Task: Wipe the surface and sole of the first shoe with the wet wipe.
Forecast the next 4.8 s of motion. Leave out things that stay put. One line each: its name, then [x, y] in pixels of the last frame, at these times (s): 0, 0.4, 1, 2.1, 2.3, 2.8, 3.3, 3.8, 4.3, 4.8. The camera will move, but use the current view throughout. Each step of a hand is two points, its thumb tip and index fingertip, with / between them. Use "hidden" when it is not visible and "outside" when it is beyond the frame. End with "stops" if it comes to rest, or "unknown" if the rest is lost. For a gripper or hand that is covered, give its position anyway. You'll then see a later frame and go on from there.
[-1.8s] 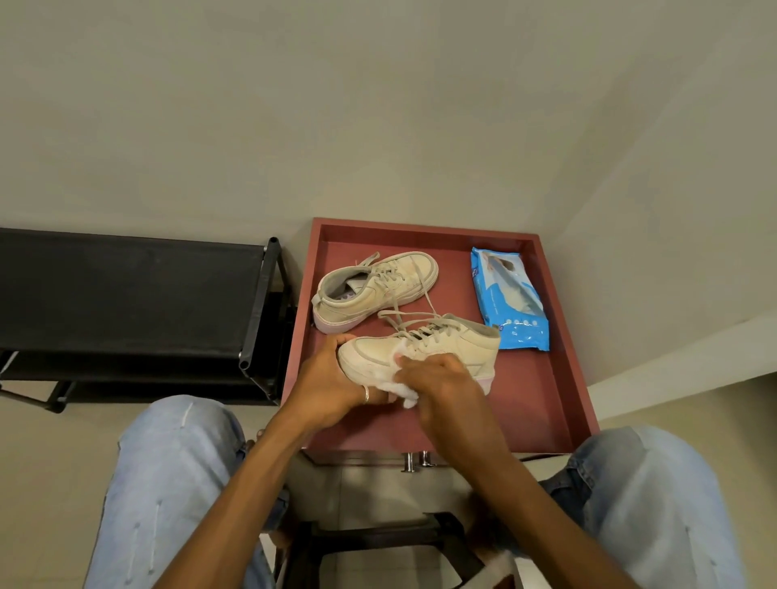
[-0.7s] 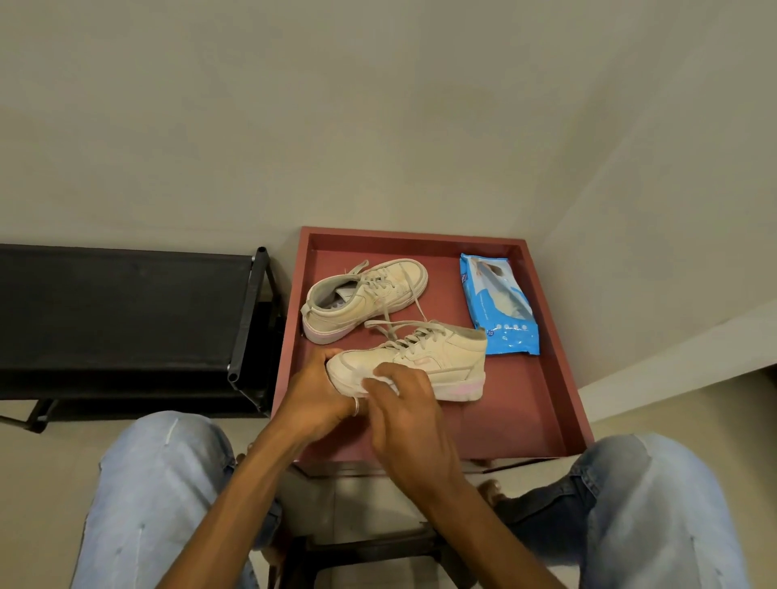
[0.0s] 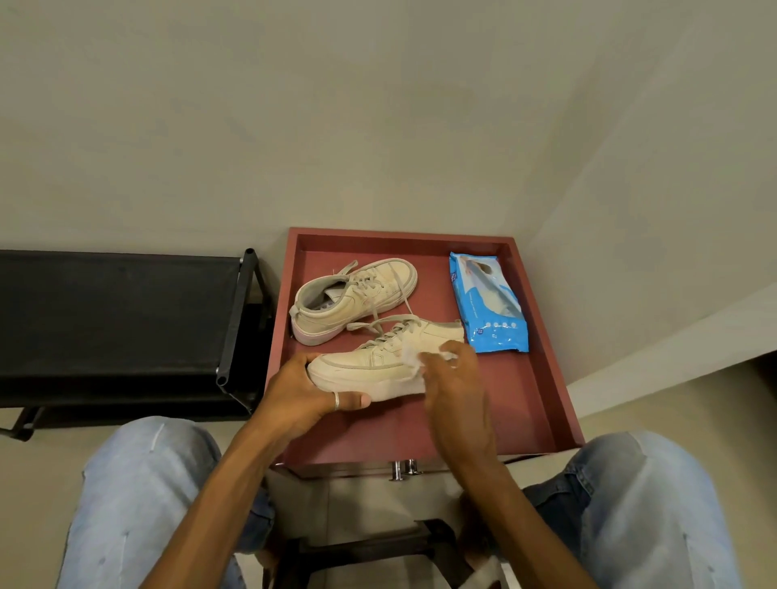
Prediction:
white wet wipe: [416, 361] [389, 371] [404, 358] [448, 355] [385, 364] [435, 360] [468, 356] [471, 352] [468, 360] [410, 376]
right hand: [428, 376]/[422, 357] [385, 397]/[374, 372] [406, 391]/[391, 363] [462, 373]/[456, 346] [409, 382]/[397, 354] [453, 369]/[440, 351] [478, 361]/[470, 343] [476, 360]/[463, 343] [480, 367]/[470, 353] [426, 379]/[415, 364]

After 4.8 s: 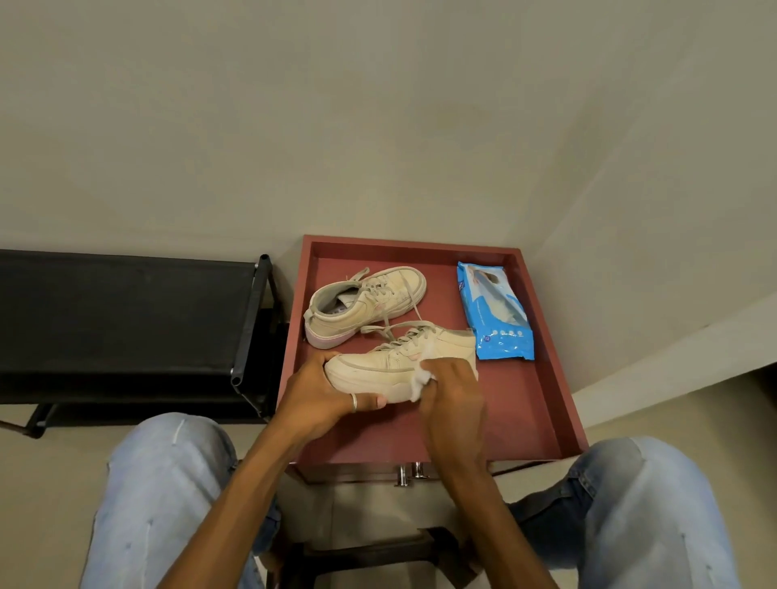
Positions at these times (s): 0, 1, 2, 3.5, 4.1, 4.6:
white wet wipe: [421, 379] [462, 371] [449, 365] [412, 391] [432, 389] [442, 391]
left hand: [385, 406]/[354, 363] [387, 405]/[359, 365] [388, 403]/[370, 348] [387, 410]/[381, 361] [387, 408]/[377, 359] [389, 394]/[372, 362]
right hand: [437, 382]/[426, 367] [469, 382]/[461, 367] [457, 367]/[449, 349] [431, 403]/[411, 377] [442, 395]/[430, 371] [446, 392]/[438, 371]

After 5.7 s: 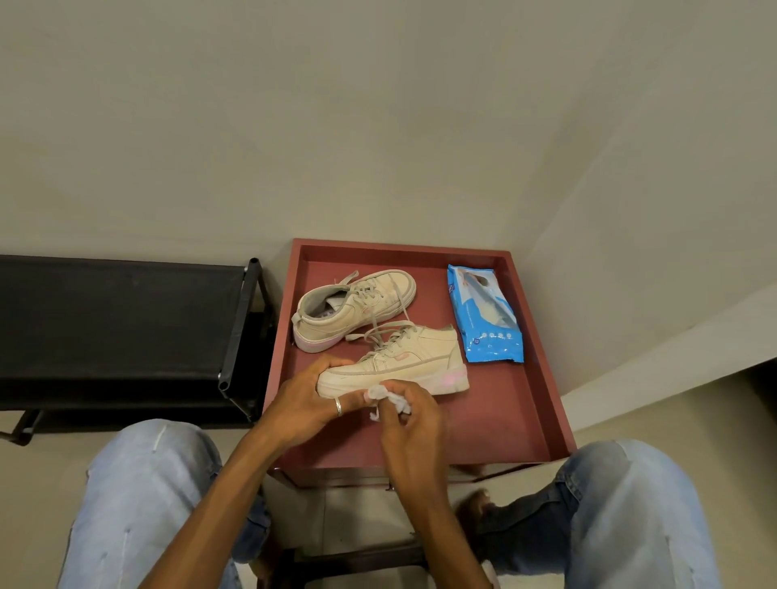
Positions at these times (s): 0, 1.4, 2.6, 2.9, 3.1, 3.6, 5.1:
cream high-top sneaker: [398, 364] [396, 368] [397, 381] [397, 385] [400, 390] [400, 386] [382, 363]
white wet wipe: [388, 400] [478, 374] [469, 388] [470, 395] [473, 400] [472, 368] [437, 340]
left hand: [373, 396]/[357, 366] [373, 399]/[358, 368] [365, 419]/[355, 378] [363, 424]/[354, 373] [374, 432]/[341, 356] [376, 425]/[340, 355] [356, 338]/[409, 339]
right hand: [388, 400]/[381, 385] [475, 367]/[481, 363] [473, 393]/[461, 392] [482, 401]/[469, 406] [480, 402]/[469, 406] [466, 367]/[464, 355] [428, 333]/[426, 332]

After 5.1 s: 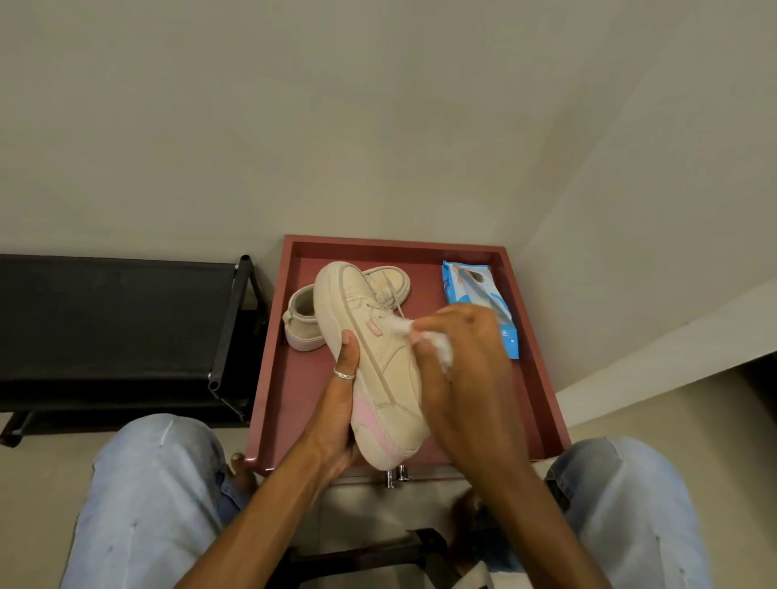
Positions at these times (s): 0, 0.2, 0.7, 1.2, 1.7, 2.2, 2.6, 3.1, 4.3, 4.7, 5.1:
cream high-top sneaker: [374, 362] [361, 351] [364, 361] [344, 350] [338, 339] [335, 339] [323, 342] [335, 351] [363, 399] [365, 408] [377, 404]
white wet wipe: [429, 339] [386, 369] [434, 354] [420, 371] [369, 390] [369, 394] [349, 442] [393, 377] [353, 340] [338, 353] [436, 307]
left hand: [347, 337]/[401, 337] [336, 334]/[389, 330] [330, 327]/[391, 331] [303, 322]/[362, 316] [301, 315]/[367, 313] [298, 313]/[361, 312] [282, 309]/[350, 310] [289, 313]/[364, 314] [337, 330]/[401, 348] [354, 345]/[384, 345] [339, 331]/[389, 342]
right hand: [419, 331]/[416, 330] [384, 417]/[390, 381] [424, 349]/[422, 335] [412, 371]/[412, 348] [366, 397]/[362, 372] [364, 394]/[357, 372] [355, 434]/[344, 424] [394, 373]/[391, 361] [379, 356]/[365, 334] [375, 352]/[348, 329] [440, 318]/[432, 292]

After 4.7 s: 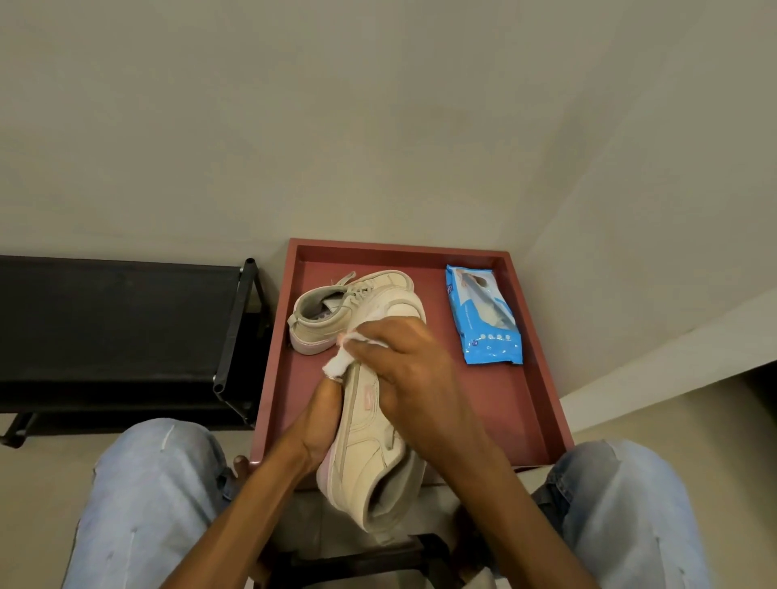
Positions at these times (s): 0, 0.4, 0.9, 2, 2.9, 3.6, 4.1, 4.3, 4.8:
cream high-top sneaker: [370, 413] [382, 409] [371, 418] [373, 408] [369, 400] [345, 361] [340, 356] [348, 358] [444, 310]
white wet wipe: [345, 357] [442, 312] [352, 350] [435, 312] [427, 344] [410, 371] [398, 401] hidden hidden
left hand: [359, 350]/[389, 350] [345, 336]/[394, 346] [366, 350]/[392, 348] [349, 328]/[386, 328] [332, 331]/[375, 328] [288, 311]/[343, 312] [285, 309]/[337, 306] [295, 312]/[352, 309] [332, 351]/[319, 317]
right hand: [381, 356]/[354, 334] [446, 323]/[438, 297] [383, 347]/[363, 324] [443, 320]/[435, 293] [420, 358]/[406, 329] [416, 383]/[401, 368] [374, 395]/[384, 397] [385, 386]/[395, 403] [479, 317]/[490, 342]

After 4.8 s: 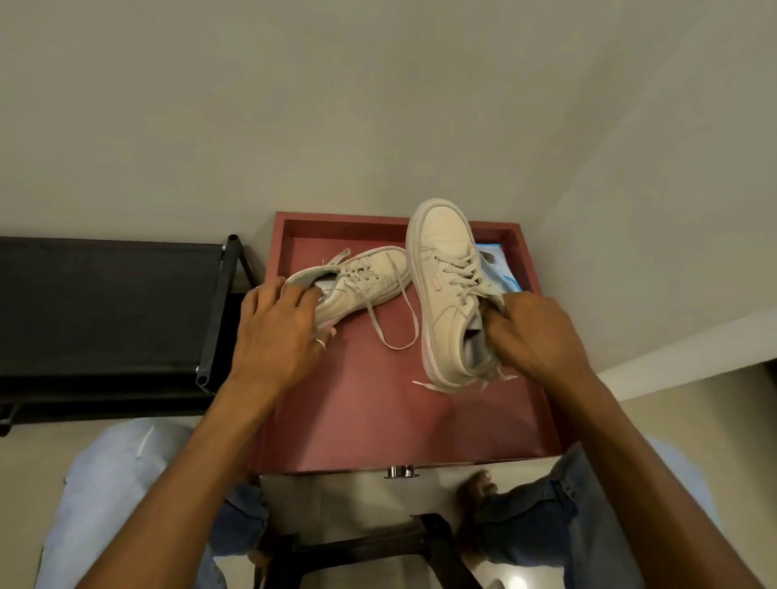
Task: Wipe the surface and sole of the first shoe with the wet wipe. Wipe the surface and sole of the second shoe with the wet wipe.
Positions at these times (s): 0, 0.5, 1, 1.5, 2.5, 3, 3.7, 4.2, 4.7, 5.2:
cream high-top sneaker: [452, 295] [440, 291] [424, 303] stops
cream high-top sneaker: [346, 287] [319, 245] [309, 275] [345, 258] [354, 350] [351, 383] [371, 428] [374, 440] [387, 417] [388, 428]
white wet wipe: hidden hidden hidden [395, 347] [386, 179] [428, 214] [495, 386] [375, 372] [405, 378] [392, 374]
left hand: [325, 340]/[310, 302] [303, 291]/[280, 302] [301, 312]/[280, 317] [315, 317]/[287, 327] [324, 393]/[301, 389] [309, 407]/[292, 401] [312, 437]/[313, 407] [373, 438]/[363, 392] [363, 471]/[346, 364] [355, 475]/[357, 371]
right hand: [491, 302]/[503, 331] [478, 297]/[490, 311] [453, 305]/[463, 314] [368, 325]/[386, 273] [370, 146]/[368, 165] [429, 154]/[415, 196] [496, 368]/[494, 354] [383, 390]/[372, 366] [428, 406]/[407, 371] [425, 405]/[401, 373]

